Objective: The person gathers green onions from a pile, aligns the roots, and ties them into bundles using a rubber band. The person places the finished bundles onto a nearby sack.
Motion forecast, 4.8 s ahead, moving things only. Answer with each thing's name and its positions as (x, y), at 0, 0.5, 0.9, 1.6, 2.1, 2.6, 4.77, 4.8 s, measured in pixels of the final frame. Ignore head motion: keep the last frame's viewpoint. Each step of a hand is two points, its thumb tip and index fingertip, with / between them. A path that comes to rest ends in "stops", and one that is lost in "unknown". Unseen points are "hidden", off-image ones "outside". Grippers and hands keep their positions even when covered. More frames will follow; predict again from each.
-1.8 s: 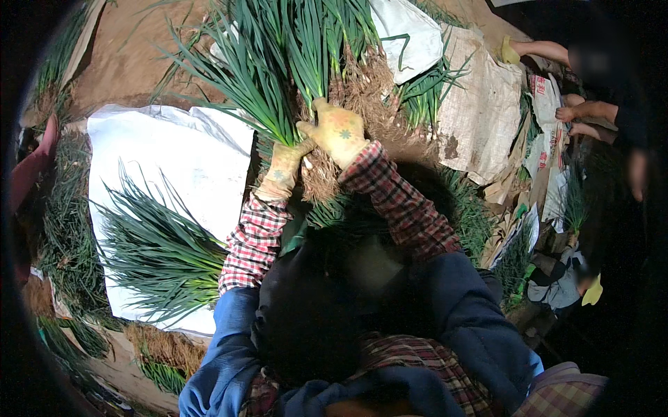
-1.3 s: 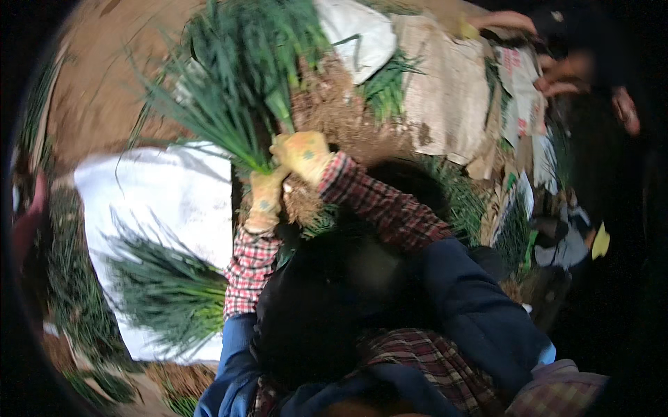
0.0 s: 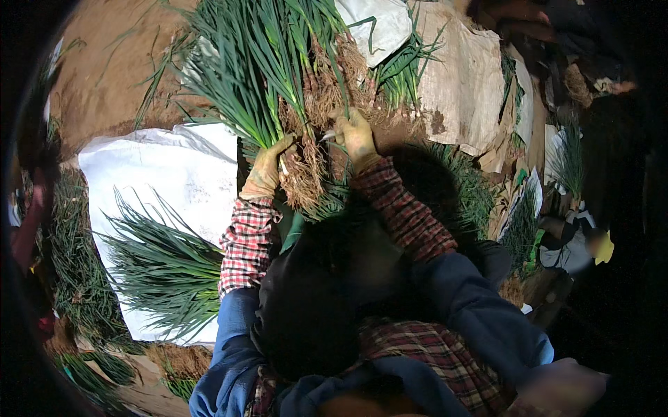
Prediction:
large bunch of green onions: (256, 113) (256, 120) (252, 125) (243, 136) stops
left hand: (286, 139)/(292, 137) (292, 141)/(295, 138) (286, 146)/(289, 142) (277, 152)/(289, 143) (280, 154)/(286, 150) (276, 158)/(283, 155) (284, 163)/(288, 163) (284, 163)/(289, 163)
right hand: (334, 113)/(330, 113) (283, 112)/(284, 114) (286, 113)/(285, 115) (343, 179)/(341, 173) (271, 136)/(273, 121) (279, 132)/(282, 131) (267, 123)/(281, 119) (268, 122)/(280, 118)

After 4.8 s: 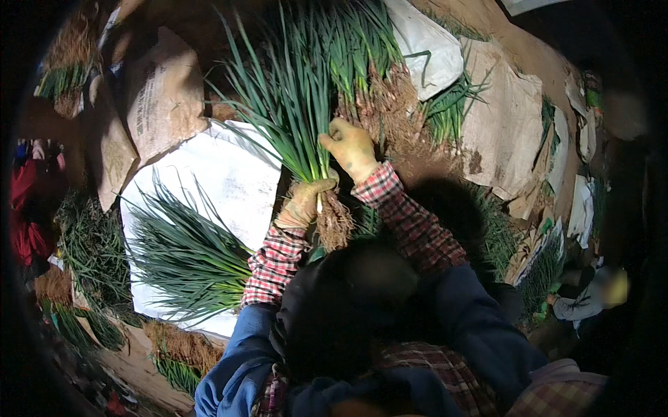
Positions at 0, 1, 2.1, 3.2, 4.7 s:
large bunch of green onions: (301, 144) (310, 88) (298, 140) (227, 178) hidden
left hand: (331, 179)/(334, 180) (333, 126)/(339, 122) (324, 168)/(334, 170) (244, 174)/(256, 166) (298, 107)/(285, 100)
right hand: (323, 137)/(334, 136) (349, 139)/(361, 133) (319, 126)/(318, 113) (376, 188)/(380, 186) (330, 134)/(350, 133)

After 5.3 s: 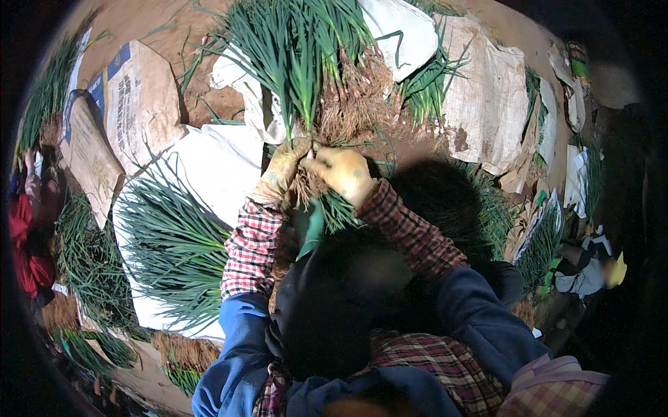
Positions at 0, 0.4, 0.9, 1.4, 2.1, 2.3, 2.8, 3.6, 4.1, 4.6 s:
small bunch of green onions: (299, 104) (298, 102) (283, 108) (265, 107) (310, 96) (313, 110) (250, 112) (309, 110) (270, 133) (266, 111)
left hand: (312, 141)/(317, 145) (304, 140)/(310, 141) (287, 148)/(298, 151) (284, 143)/(291, 149) (331, 117)/(336, 117) (327, 141)/(330, 146) (287, 123)/(292, 121) (331, 133)/(330, 132) (309, 147)/(301, 148) (301, 125)/(305, 126)
right hand: (313, 159)/(322, 154) (316, 122)/(312, 126) (285, 131)/(287, 137) (353, 199)/(355, 192) (329, 150)/(338, 139) (328, 130)/(331, 132) (336, 171)/(340, 171) (332, 141)/(339, 138) (341, 114)/(339, 113) (313, 105)/(323, 107)

